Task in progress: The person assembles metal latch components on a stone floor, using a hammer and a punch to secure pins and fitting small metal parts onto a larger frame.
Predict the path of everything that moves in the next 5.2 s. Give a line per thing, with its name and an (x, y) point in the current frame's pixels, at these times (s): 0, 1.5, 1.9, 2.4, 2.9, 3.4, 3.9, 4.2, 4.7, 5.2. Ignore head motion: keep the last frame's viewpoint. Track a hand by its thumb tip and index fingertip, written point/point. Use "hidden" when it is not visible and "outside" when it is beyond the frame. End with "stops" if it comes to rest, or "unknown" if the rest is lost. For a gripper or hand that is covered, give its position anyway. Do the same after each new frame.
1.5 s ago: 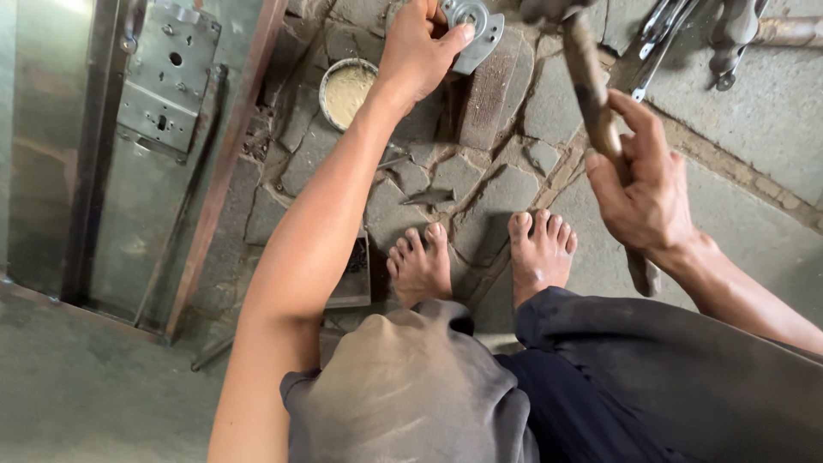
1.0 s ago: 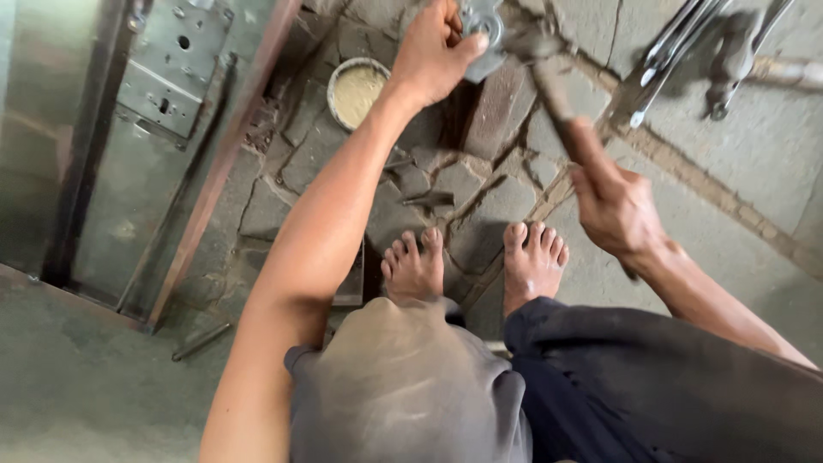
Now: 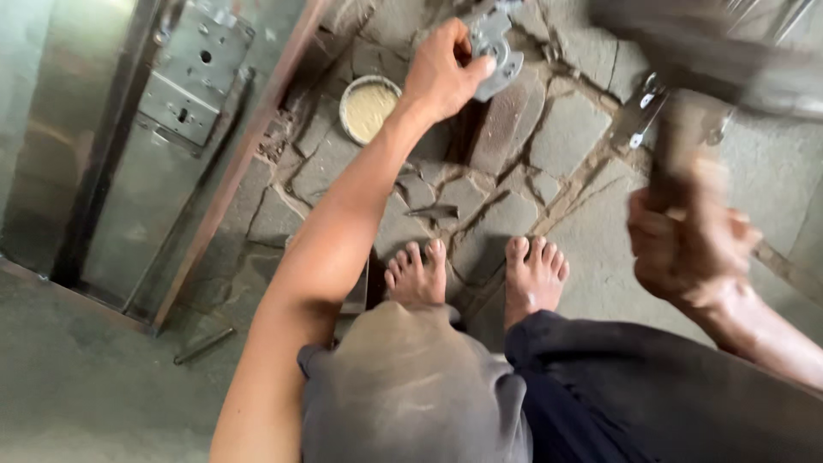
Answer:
wooden-handled hammer: (688, 116) (563, 128) (567, 129) (559, 135) (552, 142) (563, 158) stops
metal latch plate with round hub: (494, 58) (492, 43) (491, 63) (490, 62) (489, 62) (486, 35) (490, 44) (489, 48) (489, 66) (484, 67)
left hand: (491, 60)/(467, 52) (486, 57)/(469, 53) (487, 72)/(469, 60) (488, 69)/(468, 57) (489, 64)/(460, 57) (473, 43)/(460, 10) (491, 54)/(477, 48) (488, 58)/(474, 46) (483, 60)/(471, 48) (489, 72)/(474, 59)
right hand: (646, 203)/(654, 158) (589, 187)/(595, 135) (590, 191)/(597, 137) (585, 187)/(593, 135) (578, 193)/(586, 143) (578, 207)/(588, 157) (579, 207)/(589, 157) (582, 207)/(591, 158) stops

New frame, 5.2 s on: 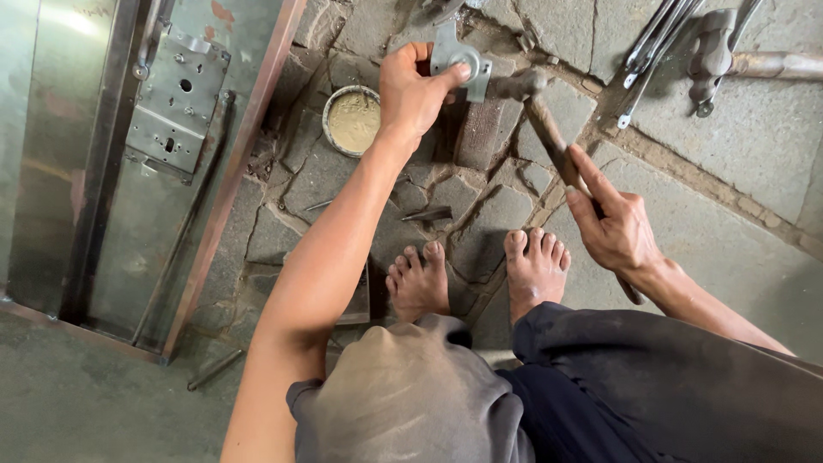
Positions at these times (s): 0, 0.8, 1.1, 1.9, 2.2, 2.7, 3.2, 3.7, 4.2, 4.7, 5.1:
wooden-handled hammer: (556, 145) (547, 117) (709, 132) (571, 103) (602, 115) (556, 92) (543, 96) (545, 95) (586, 170) (580, 181) (575, 191)
metal latch plate with round hub: (460, 63) (458, 56) (460, 59) (462, 56) (460, 56) (460, 54) (460, 54) (461, 52) (471, 63) (550, 145) (599, 167)
left hand: (465, 68)/(449, 57) (465, 55)/(436, 66) (465, 62)/(448, 64) (467, 61)/(449, 60) (467, 62)/(447, 64) (465, 66)/(448, 65) (465, 63)/(448, 60) (466, 63)/(447, 62) (475, 87)/(460, 88) (534, 166)/(531, 156) (427, 28)/(435, 24)
right hand: (576, 193)/(583, 141) (580, 173)/(583, 121) (618, 174)/(632, 118) (578, 174)/(578, 120) (596, 163)/(601, 112) (582, 161)/(584, 108) (575, 163)/(578, 110) (576, 168)/(575, 113) (598, 197)/(605, 159) (603, 176)/(584, 162) (601, 153)/(598, 166)

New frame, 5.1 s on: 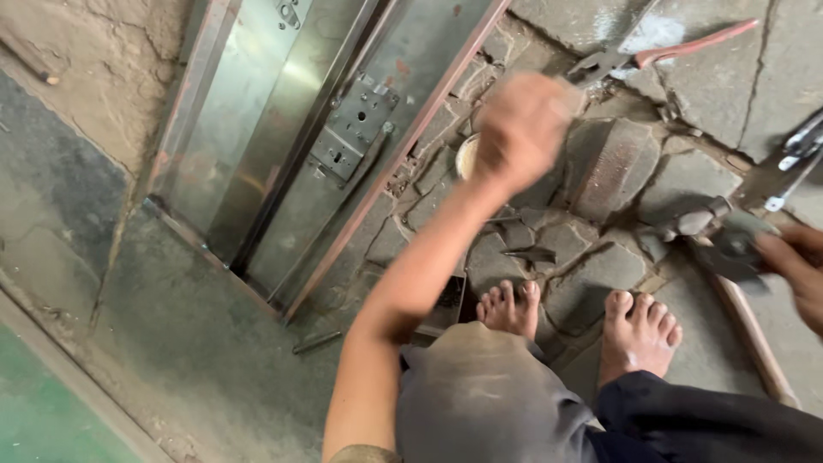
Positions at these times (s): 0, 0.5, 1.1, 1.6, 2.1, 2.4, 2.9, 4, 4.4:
metal latch plate with round hub: (739, 247) (698, 256) (647, 267) stops
steel rod with flattened eye end: (366, 45) outside (593, 93) (598, 126) (598, 126) (598, 126) (598, 126) (610, 143) (599, 135)
left hand: (572, 94)/(580, 92) (370, 30)/(367, 30) (576, 83)/(567, 78) (475, 163)/(459, 179) (416, 301)/(417, 301) (439, 306)/(428, 304) (615, 212)/(617, 230) (610, 84)/(599, 100) (593, 84)/(588, 94)
right hand: (745, 233)/(739, 246) (650, 295)/(648, 281) (659, 255)/(661, 233) (746, 235)/(758, 228) (690, 243)/(684, 228) (652, 287)/(647, 265) (626, 233)/(634, 222) (648, 226)/(644, 222) (645, 211)/(644, 196)

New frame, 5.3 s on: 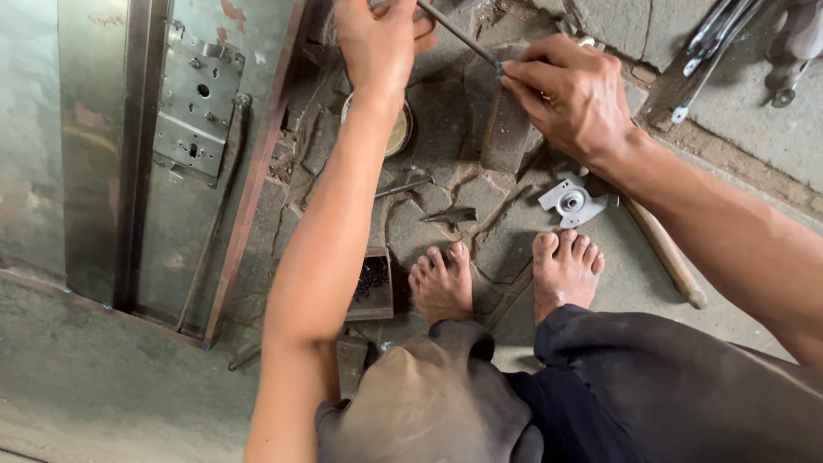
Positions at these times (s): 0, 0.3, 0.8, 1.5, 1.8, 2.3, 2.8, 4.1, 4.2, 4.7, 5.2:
metal latch plate with round hub: (571, 202) (571, 202) (567, 198) (496, 203) (473, 162) (470, 183) (476, 173) (467, 82) (473, 76) (431, 71) (477, 67)
steel rod with flattened eye end: (444, 23) (469, 41) (447, 26) (447, 26) (447, 26) (447, 26) (447, 26) (447, 26) (447, 26) (455, 24) (466, 28)
left hand: outside (420, 121)/(371, 65) (393, 175)/(316, 92) (462, 154)/(514, 163) (428, 143)/(467, 128) (417, 141)/(493, 137) (433, 138)/(506, 127) (468, 89)/(442, 34) (478, 76)/(457, 10) (430, 75)/(407, 30) (479, 77)/(463, 30)
right hand: (508, 75)/(511, 67) (514, 84)/(526, 72) (564, 212)/(531, 157) (499, 221)/(487, 180) (521, 151)/(519, 117) (510, 159)/(500, 139) (522, 170)/(514, 162) (584, 162)/(584, 144) (581, 157)/(580, 139) (502, 86)/(516, 56) (532, 93)/(547, 38)

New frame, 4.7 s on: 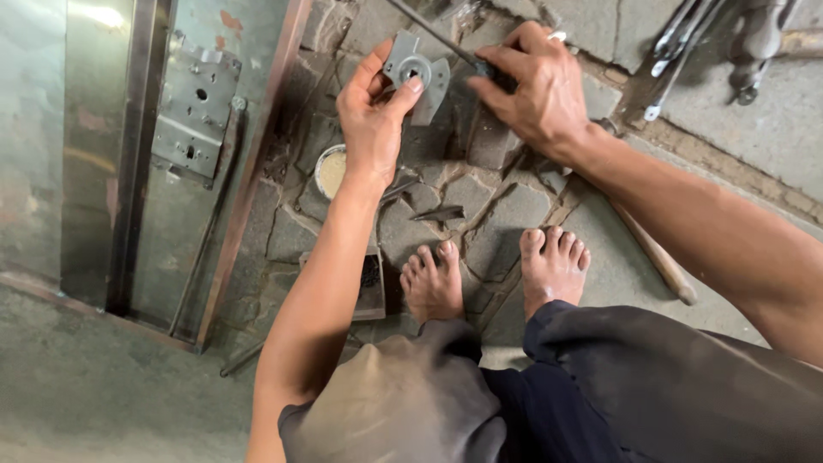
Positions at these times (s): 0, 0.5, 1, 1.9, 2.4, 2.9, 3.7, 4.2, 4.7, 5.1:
metal latch plate with round hub: (417, 76) (460, 72) (469, 65) (412, 96) hidden hidden hidden hidden hidden hidden
steel rod with flattened eye end: (435, 30) (445, 34) (445, 34) (445, 34) (445, 35) (439, 38) (391, 69) (390, 81) stops
rusty rectangular anvil block: (492, 131) (492, 131) (492, 131) (492, 131) (502, 97) (486, 101) (497, 117) (480, 111) stops
left hand: (416, 82)/(394, 42) (463, 83)/(446, 41) (469, 73)/(450, 48) (394, 51)/(406, 87) (438, 24)/(435, 22) (427, 19)/(429, 25) (395, 62)/(396, 59) (393, 72)/(389, 75) stops
right hand: (484, 92)/(496, 64) (513, 99)/(524, 48) (583, 157)/(598, 131) (512, 130)/(546, 64) (495, 130)/(538, 25) (507, 135)/(492, 43) (463, 81)/(468, 65) (452, 64)/(464, 57) (466, 33)/(472, 29) (474, 54)/(479, 49)

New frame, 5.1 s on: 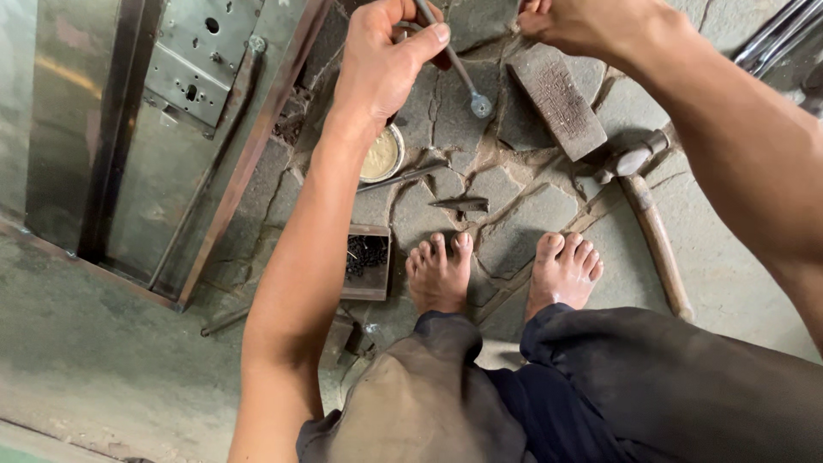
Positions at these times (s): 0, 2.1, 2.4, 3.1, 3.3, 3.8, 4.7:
metal latch plate with round hub: hidden hidden hidden (447, 63) (482, 82) (500, 144) (473, 162)
steel rod with flattened eye end: (447, 49) (507, 37) (504, 35) outside outside stops
right hand: (531, 26)/(536, 21) (532, 71)/(542, 53) (529, 66)/(535, 53) (509, 78)/(523, 48) (510, 112)/(514, 95) (532, 136)/(534, 111) (505, 169)/(500, 160)

